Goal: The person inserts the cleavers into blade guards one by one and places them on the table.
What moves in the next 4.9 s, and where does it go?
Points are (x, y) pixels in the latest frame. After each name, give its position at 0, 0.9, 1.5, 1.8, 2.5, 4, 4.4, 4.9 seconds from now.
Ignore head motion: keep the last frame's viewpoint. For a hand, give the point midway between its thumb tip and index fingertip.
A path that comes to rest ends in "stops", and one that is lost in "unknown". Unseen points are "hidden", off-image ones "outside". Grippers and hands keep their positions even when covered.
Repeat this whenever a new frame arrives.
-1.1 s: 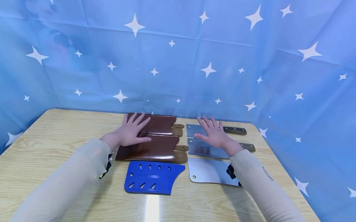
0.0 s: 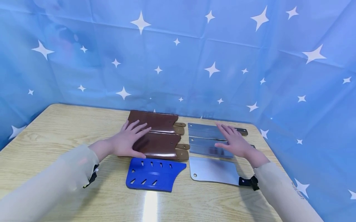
blue plastic blade guard: (154, 175) (154, 175) (154, 175) (154, 175) (154, 178) (153, 145) stops
black-handled cleaver: (222, 171) (222, 171) (222, 171) (223, 172) (227, 170) (220, 147) stops
left hand: (153, 142) (152, 166) (151, 173) (150, 174) (149, 177) (147, 147) stops
right hand: (220, 134) (242, 161) (252, 173) (258, 184) (270, 185) (259, 161) stops

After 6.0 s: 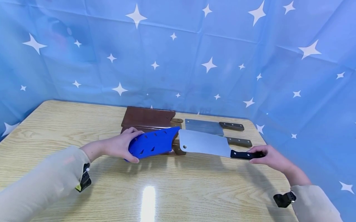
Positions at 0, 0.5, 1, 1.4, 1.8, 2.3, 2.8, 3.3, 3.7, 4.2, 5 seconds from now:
blue plastic blade guard: (151, 144) (154, 149) (157, 150) (154, 149) (156, 149) (160, 151) (158, 154) (158, 161) (157, 166) (156, 172) (155, 173)
black-handled cleaver: (215, 144) (210, 148) (203, 150) (200, 148) (192, 149) (181, 151) (176, 154) (176, 160) (174, 166) (174, 171) (174, 172)
left hand: (147, 146) (149, 150) (151, 151) (149, 150) (152, 149) (155, 151) (153, 154) (153, 161) (152, 166) (152, 171) (149, 144)
right hand: (253, 158) (249, 158) (241, 159) (238, 156) (229, 157) (217, 158) (213, 164) (214, 171) (213, 177) (214, 183) (215, 169)

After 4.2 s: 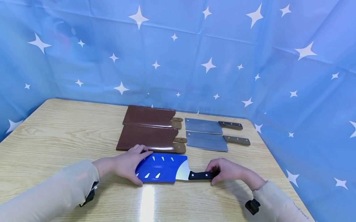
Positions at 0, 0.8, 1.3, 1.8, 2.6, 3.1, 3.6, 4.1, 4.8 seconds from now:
brown leather blade guard: (150, 139) (150, 139) (150, 139) (152, 139) (153, 141) (153, 141) (153, 135) (155, 133) (158, 134)
cleaver with light wooden handle: (215, 141) (215, 141) (215, 141) (214, 136) (216, 137) (218, 138) (225, 135) (219, 137) (213, 135)
left hand: (153, 168) (150, 141) (143, 132) (140, 134) (138, 141) (141, 142) (140, 136) (143, 134) (146, 134)
right hand: (213, 179) (214, 166) (232, 143) (239, 140) (242, 144) (245, 145) (253, 141) (247, 138) (239, 134)

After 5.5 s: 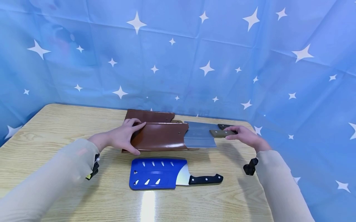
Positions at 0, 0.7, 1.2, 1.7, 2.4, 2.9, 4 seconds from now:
brown leather blade guard: (160, 137) (168, 137) (167, 135) (165, 138) (160, 145) (160, 146) (157, 147)
cleaver with light wooden handle: (201, 138) (196, 137) (194, 134) (192, 135) (186, 143) stops
left hand: (147, 137) (156, 137) (155, 135) (154, 138) (150, 144) (148, 144) (151, 116)
right hand: (229, 133) (215, 133) (210, 132) (201, 135) (198, 142) (201, 141) (231, 127)

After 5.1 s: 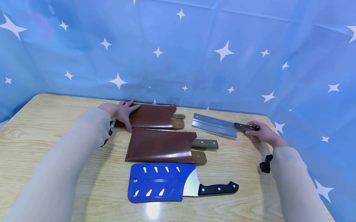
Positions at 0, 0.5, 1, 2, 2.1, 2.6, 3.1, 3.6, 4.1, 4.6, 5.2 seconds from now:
brown leather blade guard: (150, 117) (150, 115) (154, 113) (162, 119) (162, 119) (166, 119) (175, 119) (177, 116) stops
cleaver with dark wooden handle: (224, 127) (227, 125) (226, 120) (213, 120) (211, 120) (207, 119) (204, 119) (205, 116) (206, 112) (206, 112) (202, 113)
left hand: (141, 117) (140, 115) (142, 114) (152, 118) (152, 118) (155, 118) (163, 118) (165, 116) (166, 115) unknown
right hand: (249, 129) (253, 130) (254, 123) (240, 118) (239, 118) (234, 117) (224, 116) (221, 114) (216, 113) (214, 110) (214, 111)

